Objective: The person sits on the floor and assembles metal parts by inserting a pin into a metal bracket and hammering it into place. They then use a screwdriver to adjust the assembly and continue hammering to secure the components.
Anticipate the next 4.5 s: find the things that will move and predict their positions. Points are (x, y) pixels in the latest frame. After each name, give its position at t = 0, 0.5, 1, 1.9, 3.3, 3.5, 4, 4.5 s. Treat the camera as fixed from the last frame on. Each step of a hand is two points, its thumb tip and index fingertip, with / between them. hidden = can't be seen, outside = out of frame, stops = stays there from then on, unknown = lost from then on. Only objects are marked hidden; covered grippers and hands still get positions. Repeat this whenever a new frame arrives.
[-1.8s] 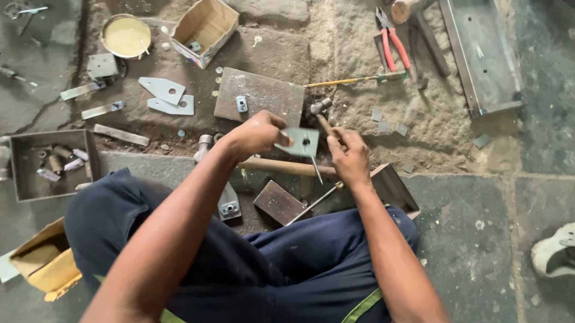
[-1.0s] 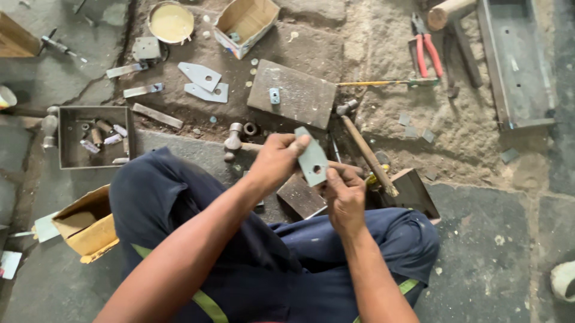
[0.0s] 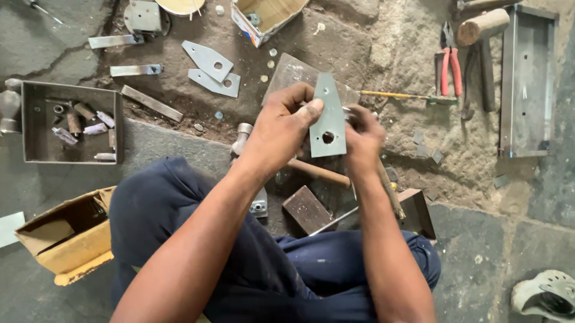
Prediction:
tapered grey metal plate with holes: (327, 117) (343, 153) (343, 155) (345, 151) (348, 154) stops
small metal bracket with square socket: (344, 158) (349, 176) (347, 179) (349, 174) stops
left hand: (321, 103)/(324, 111) (339, 143)/(341, 150) (341, 145)/(344, 148) (339, 144)/(342, 146) (345, 149)/(346, 150) (348, 162)/(355, 149) (348, 159)/(356, 145) (345, 158)/(354, 143)
right hand: (339, 118)/(344, 107) (347, 183)/(348, 172) (339, 182)/(352, 167) (341, 180)/(358, 171) (345, 181)/(354, 167) stops

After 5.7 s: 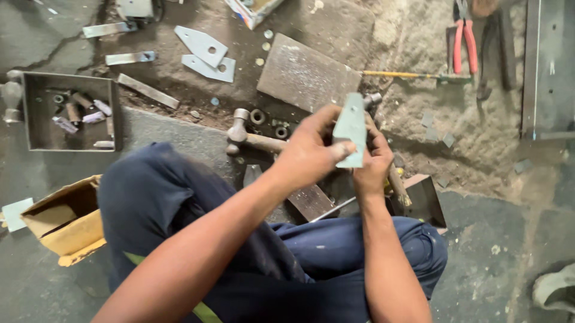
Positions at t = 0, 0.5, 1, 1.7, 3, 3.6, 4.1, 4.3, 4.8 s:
tapered grey metal plate with holes: (350, 131) (304, 60) (299, 66) (348, 129) (359, 133) (349, 129) (341, 130) (345, 139) (357, 141)
small metal bracket with square socket: hidden (308, 86) (304, 88) (344, 152) hidden hidden (338, 153) (344, 157) (351, 158)
left hand: (353, 146)/(355, 120) (302, 65)/(304, 52) (298, 62)/(300, 53) (339, 134)/(351, 120) (346, 154)/(360, 131) (340, 145)/(350, 129) (331, 139)/(340, 124) (336, 145)/(346, 129) (342, 161)/(350, 144)
right hand: (359, 137)/(363, 125) (369, 141)/(372, 134) (435, 207)/(435, 201) (414, 210)/(422, 201) (355, 167)/(355, 161) (349, 161)/(352, 149) (345, 168)/(354, 149) (361, 158)/(362, 146) (356, 162)/(358, 154)

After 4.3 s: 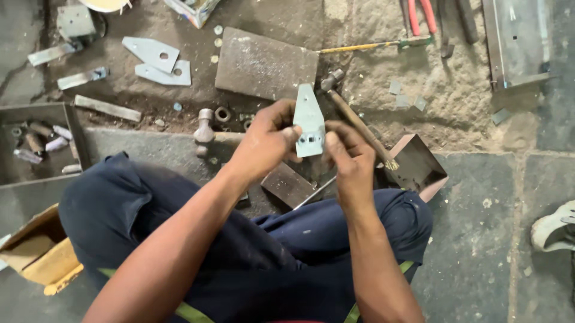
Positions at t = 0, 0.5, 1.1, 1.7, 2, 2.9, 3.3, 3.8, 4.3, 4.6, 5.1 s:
tapered grey metal plate with holes: (309, 120) (321, 120) (318, 120) (323, 119) (322, 119) (326, 118) (325, 125) (346, 224) (346, 238) (330, 152) (320, 134)
small metal bracket with square socket: (311, 139) (319, 139) (316, 139) (321, 139) (318, 138) (324, 138) (321, 141) (348, 187) (353, 215) (334, 174) (321, 160)
left hand: (300, 128)/(309, 110) (309, 143)/(315, 125) (307, 137)/(315, 125) (312, 139)/(310, 135) (305, 140)/(309, 128) (313, 141)/(310, 120) (311, 146)/(310, 138) (329, 189)/(327, 179) (334, 216)/(325, 210) (325, 183)/(319, 167) (317, 161)/(319, 143)
right hand: (329, 137)/(329, 125) (325, 142)/(326, 133) (322, 141)/(322, 134) (326, 138)/(324, 132) (324, 138)/(322, 132) (327, 142)/(331, 132) (324, 147)/(329, 134) (338, 194)/(363, 185) (345, 228)/(367, 218) (340, 185)/(367, 164) (317, 170)/(334, 156)

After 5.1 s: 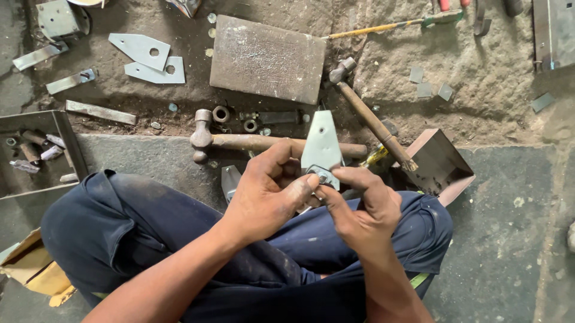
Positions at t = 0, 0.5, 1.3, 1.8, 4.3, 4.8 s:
tapered grey metal plate with holes: (322, 148) (325, 160) (331, 149) (335, 154) hidden hidden
small metal bracket with square socket: (323, 177) (321, 188) (328, 171) (324, 168) hidden hidden
left hand: (318, 179)/(321, 157) (317, 187)/(318, 176) (316, 185)/(328, 155) (310, 169)/(324, 151) unknown
right hand: (319, 187)/(338, 172) (314, 206)/(317, 169) (326, 172)/(338, 162) (333, 173)/(339, 165) (319, 80)/(321, 75) (313, 85)/(317, 79)

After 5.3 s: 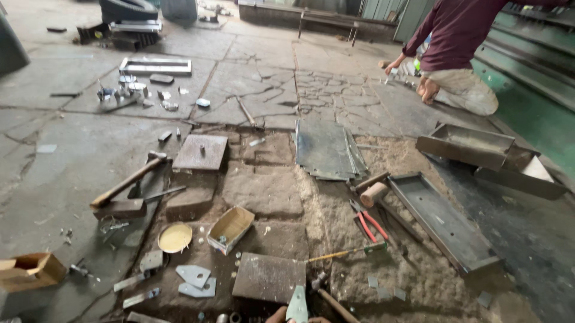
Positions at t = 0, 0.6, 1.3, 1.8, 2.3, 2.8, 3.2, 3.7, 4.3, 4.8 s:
tapered grey metal plate with holes: hidden (306, 313) (314, 317) (316, 322) outside outside outside (309, 320) stops
right hand: (305, 309)/(307, 307) (394, 306)/(389, 299) outside outside outside outside outside outside outside outside

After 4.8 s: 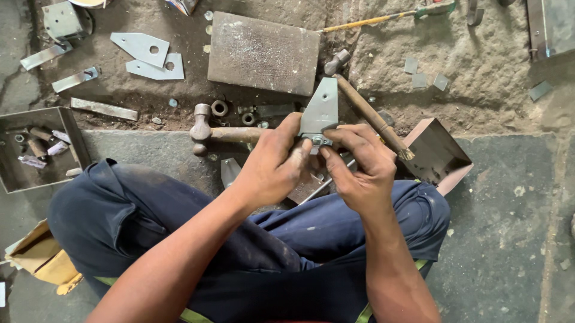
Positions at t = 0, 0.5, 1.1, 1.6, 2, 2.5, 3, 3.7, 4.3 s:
tapered grey metal plate with holes: (320, 113) (319, 114) (310, 119) (320, 117) (330, 126) (332, 137) (354, 206) (360, 256) (332, 137)
small metal bracket with square socket: (316, 141) (316, 141) (304, 143) (318, 140) (322, 149) (325, 155) (334, 181) (352, 230) (324, 158)
left hand: (309, 141)/(315, 131) (306, 138)/(315, 135) (298, 139)/(309, 133) (309, 139)/(318, 134) (317, 155)/(323, 137) (316, 164)/(330, 139) (322, 195)/(336, 183) (334, 232)/(331, 225) (317, 154)/(318, 143)
right hand: (326, 150)/(330, 134) (325, 152)/(327, 134) (426, 171)/(429, 167) (410, 153)/(411, 150) (331, 158)/(334, 152) (332, 160)/(340, 152) (335, 188)/(354, 174) (348, 233)/(377, 224) (330, 165)/(330, 155)

